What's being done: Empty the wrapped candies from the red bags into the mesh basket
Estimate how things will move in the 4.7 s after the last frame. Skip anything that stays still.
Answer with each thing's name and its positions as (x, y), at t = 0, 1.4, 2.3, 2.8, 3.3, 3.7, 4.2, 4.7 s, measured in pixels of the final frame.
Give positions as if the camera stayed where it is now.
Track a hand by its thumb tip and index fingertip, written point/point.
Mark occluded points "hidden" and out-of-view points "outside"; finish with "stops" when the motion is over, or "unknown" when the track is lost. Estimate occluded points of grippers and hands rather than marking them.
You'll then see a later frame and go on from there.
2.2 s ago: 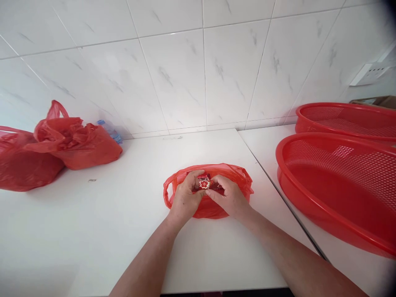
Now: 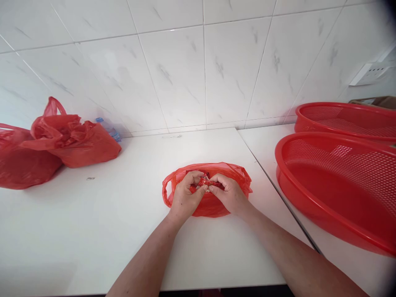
red and white wrapped candy: (205, 183) (212, 174) (213, 173) (210, 176) (210, 175) (210, 175) (214, 174) (210, 175)
left hand: (204, 185)/(204, 176) (192, 181)/(195, 180) (197, 182)/(206, 179) (195, 186)/(203, 178) (197, 184)/(206, 184) (194, 180)/(199, 183) (196, 180)/(197, 175) (206, 184)/(206, 179)
right hand: (211, 186)/(209, 188) (218, 178)/(219, 180) (217, 176)/(219, 180) (215, 180)/(217, 183) (215, 180)/(217, 184) (216, 178)/(217, 182) (218, 176)/(217, 179) (215, 177)/(215, 180)

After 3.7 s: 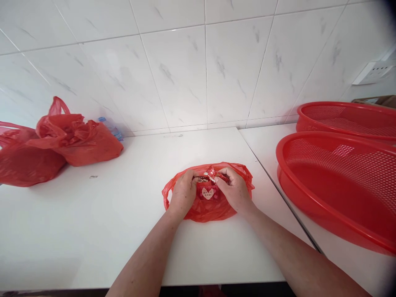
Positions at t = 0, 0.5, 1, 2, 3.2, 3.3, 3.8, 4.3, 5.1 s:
red and white wrapped candy: (211, 173) (215, 173) (211, 173) (213, 172) (212, 182) (211, 182) (212, 181) (213, 180) (215, 183)
left hand: (195, 179)/(199, 182) (196, 179)/(197, 174) (206, 183)/(206, 178) (203, 183)/(202, 180) (206, 185)/(209, 187) (205, 185)/(209, 188) (205, 184)/(208, 190) (207, 183)/(207, 186) (207, 184)/(206, 194)
right hand: (216, 177)/(217, 180) (219, 174)/(218, 177) (216, 176)/(215, 179) (217, 174)/(217, 175) (212, 186)/(212, 189) (211, 186)/(211, 189) (209, 185)/(209, 190) (210, 183)/(211, 186) (207, 189)/(210, 192)

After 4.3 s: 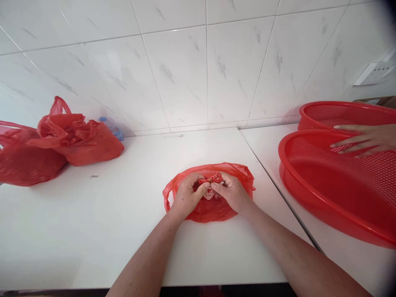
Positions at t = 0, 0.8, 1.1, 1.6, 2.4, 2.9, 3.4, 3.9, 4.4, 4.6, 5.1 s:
red and white wrapped candy: (213, 180) (215, 183) (216, 182) (209, 182) (207, 185) (208, 184) (208, 185) (212, 182) (213, 183) (213, 182) (213, 177)
left hand: (208, 183)/(208, 186) (208, 184)/(206, 195) (209, 184)/(210, 193) (211, 189)/(209, 194) (209, 190)/(208, 198) (210, 189)/(212, 195) (208, 190)/(207, 197) (207, 187)/(209, 195) (207, 187)/(209, 196) (207, 184)/(206, 194) (200, 179)/(197, 189)
right hand: (211, 183)/(211, 187) (208, 190)/(211, 192) (209, 187)/(213, 191) (213, 181)/(216, 189) (212, 182)/(214, 193) (212, 183)/(215, 190) (213, 184)/(215, 190) (212, 188)/(213, 190) (211, 189)/(215, 193) (212, 186)/(216, 190) (218, 175)/(223, 184)

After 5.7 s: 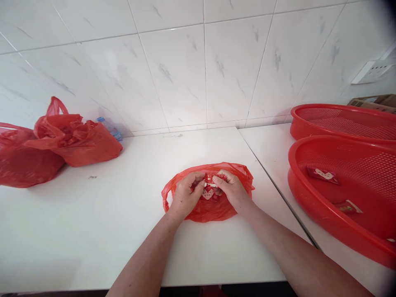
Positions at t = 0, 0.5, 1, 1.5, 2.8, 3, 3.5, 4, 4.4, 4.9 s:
red and white wrapped candy: (210, 179) (208, 181) (208, 183) (208, 181) (209, 181) (208, 178) (204, 171) (202, 166) stops
left hand: (203, 182)/(208, 177) (204, 183)/(203, 189) (204, 185)/(203, 192) (204, 184)/(201, 192) (201, 182)/(201, 187) (202, 182)/(204, 184) (192, 176)/(193, 167) (198, 181)/(202, 172) (196, 178)/(204, 178) (196, 180)/(204, 176)
right hand: (214, 177)/(221, 185) (213, 178)/(212, 184) (211, 182)/(213, 188) (211, 181)/(212, 185) (208, 187)/(211, 191) (209, 186)/(213, 191) (211, 182)/(214, 186) (212, 175)/(209, 183) (211, 177)/(205, 179) (212, 180)/(218, 186)

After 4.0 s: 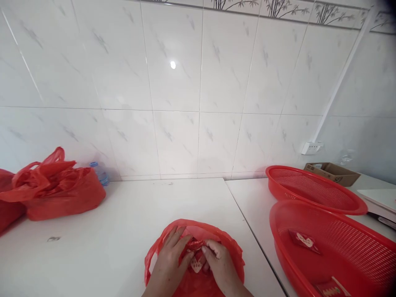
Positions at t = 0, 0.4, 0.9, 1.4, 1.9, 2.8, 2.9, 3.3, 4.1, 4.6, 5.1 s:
dark red candy with white printed label: hidden hidden hidden hidden (193, 247) (206, 248) (207, 248) (212, 249) (215, 244) (213, 237) (214, 237)
left hand: (187, 250)/(192, 237) (186, 247)/(195, 246) (186, 249)/(194, 242) (186, 247)/(190, 235) (182, 243)/(189, 235) (198, 262)/(201, 252) (197, 261)/(201, 250) (192, 261)/(199, 247) (187, 246)/(190, 237) (185, 247)/(186, 227) (188, 247)/(189, 231)
right hand: (203, 244)/(200, 255) (202, 246)/(195, 248) (203, 249)/(209, 259) (203, 246)/(206, 257) (211, 241)/(220, 251) (204, 254)/(194, 247) (204, 253)/(196, 242) (221, 236)/(213, 234) (214, 247)/(211, 234) (215, 236)/(213, 235) (218, 228)/(212, 234)

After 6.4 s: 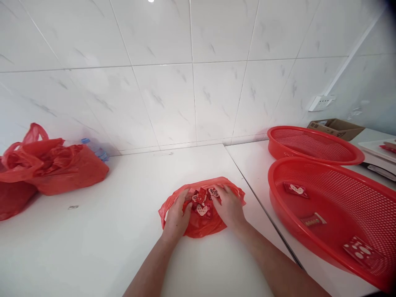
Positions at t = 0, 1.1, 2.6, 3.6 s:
left hand: (188, 204)/(190, 189) (193, 206)/(194, 194) (191, 208)/(199, 201) (197, 208)/(196, 204)
right hand: (214, 196)/(211, 189) (204, 204)/(200, 193) (206, 213)/(204, 207) (206, 211)/(205, 205)

